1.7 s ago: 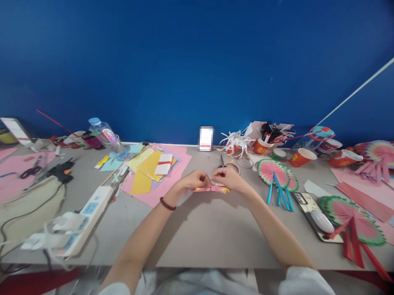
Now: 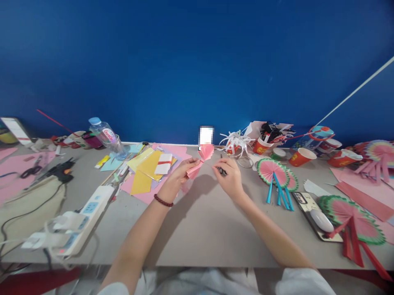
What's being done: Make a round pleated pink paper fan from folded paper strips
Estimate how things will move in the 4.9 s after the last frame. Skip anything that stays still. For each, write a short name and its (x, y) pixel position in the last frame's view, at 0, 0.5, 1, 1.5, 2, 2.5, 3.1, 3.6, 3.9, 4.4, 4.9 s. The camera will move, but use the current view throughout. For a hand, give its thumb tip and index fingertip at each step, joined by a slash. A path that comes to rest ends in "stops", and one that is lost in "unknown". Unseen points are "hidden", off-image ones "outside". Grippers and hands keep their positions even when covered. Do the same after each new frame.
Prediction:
pink pleated paper fan with yellow edge: (202, 161) (206, 163) (217, 197) (206, 185) (206, 173) (207, 167) (208, 168) (216, 201) (218, 207) (211, 191) (205, 172)
left hand: (200, 163)/(199, 162) (206, 164)/(205, 167) (215, 194)/(213, 194) (211, 184)/(207, 185) (210, 171)/(207, 173) unknown
right hand: (216, 167)/(213, 169) (212, 167)/(211, 169) (216, 185)/(216, 186) (210, 181)/(212, 186) (212, 174)/(210, 176) (213, 169)/(211, 171) (210, 170)/(209, 171) (213, 192)/(211, 192) (216, 197)/(212, 197) (211, 183)/(210, 186) (210, 174)/(210, 175)

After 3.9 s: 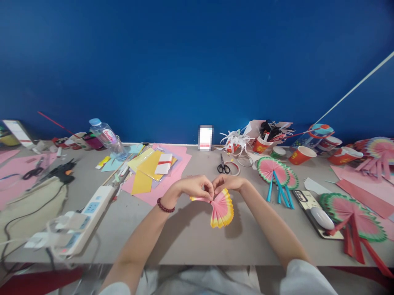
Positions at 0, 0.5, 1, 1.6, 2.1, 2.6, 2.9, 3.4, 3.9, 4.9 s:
pink pleated paper fan with yellow edge: (217, 206) (210, 189) (205, 171) (205, 163) (204, 163) (210, 166) (215, 166) (218, 166) (218, 163) (217, 167)
left hand: (209, 199)/(212, 202) (204, 185)/(205, 189) (206, 169)/(204, 172) (204, 164)/(203, 163) (206, 163)/(205, 166) (210, 167)/(210, 168) (212, 166)/(211, 167) (213, 166)/(214, 165) (211, 164)/(212, 166) (209, 161)/(209, 162)
right hand: (215, 195)/(212, 196) (211, 182)/(210, 185) (209, 173)/(209, 174) (212, 166)/(210, 167) (211, 166)/(211, 168) (211, 167)/(211, 169) (214, 166)/(214, 167) stops

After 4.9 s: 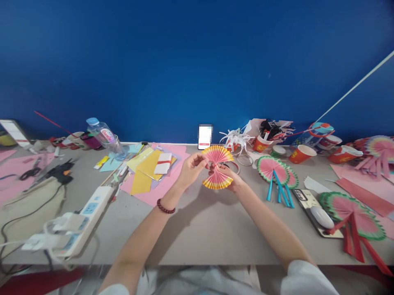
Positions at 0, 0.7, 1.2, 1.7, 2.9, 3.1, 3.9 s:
pink pleated paper fan with yellow edge: (217, 167) (215, 167) (215, 167) (215, 167) (207, 160) (206, 161) (208, 165)
left hand: (209, 161)/(209, 162) (210, 166)/(212, 168) (207, 167)/(209, 168) (211, 168)/(210, 167) (202, 163)/(202, 165) (200, 163)/(200, 166) (203, 167)/(203, 170)
right hand: (216, 167)/(213, 167) (214, 168)/(211, 168) (215, 168)/(214, 167) (214, 167)/(213, 166) (210, 169)/(208, 166) (211, 171)/(211, 173) (212, 172)/(213, 178)

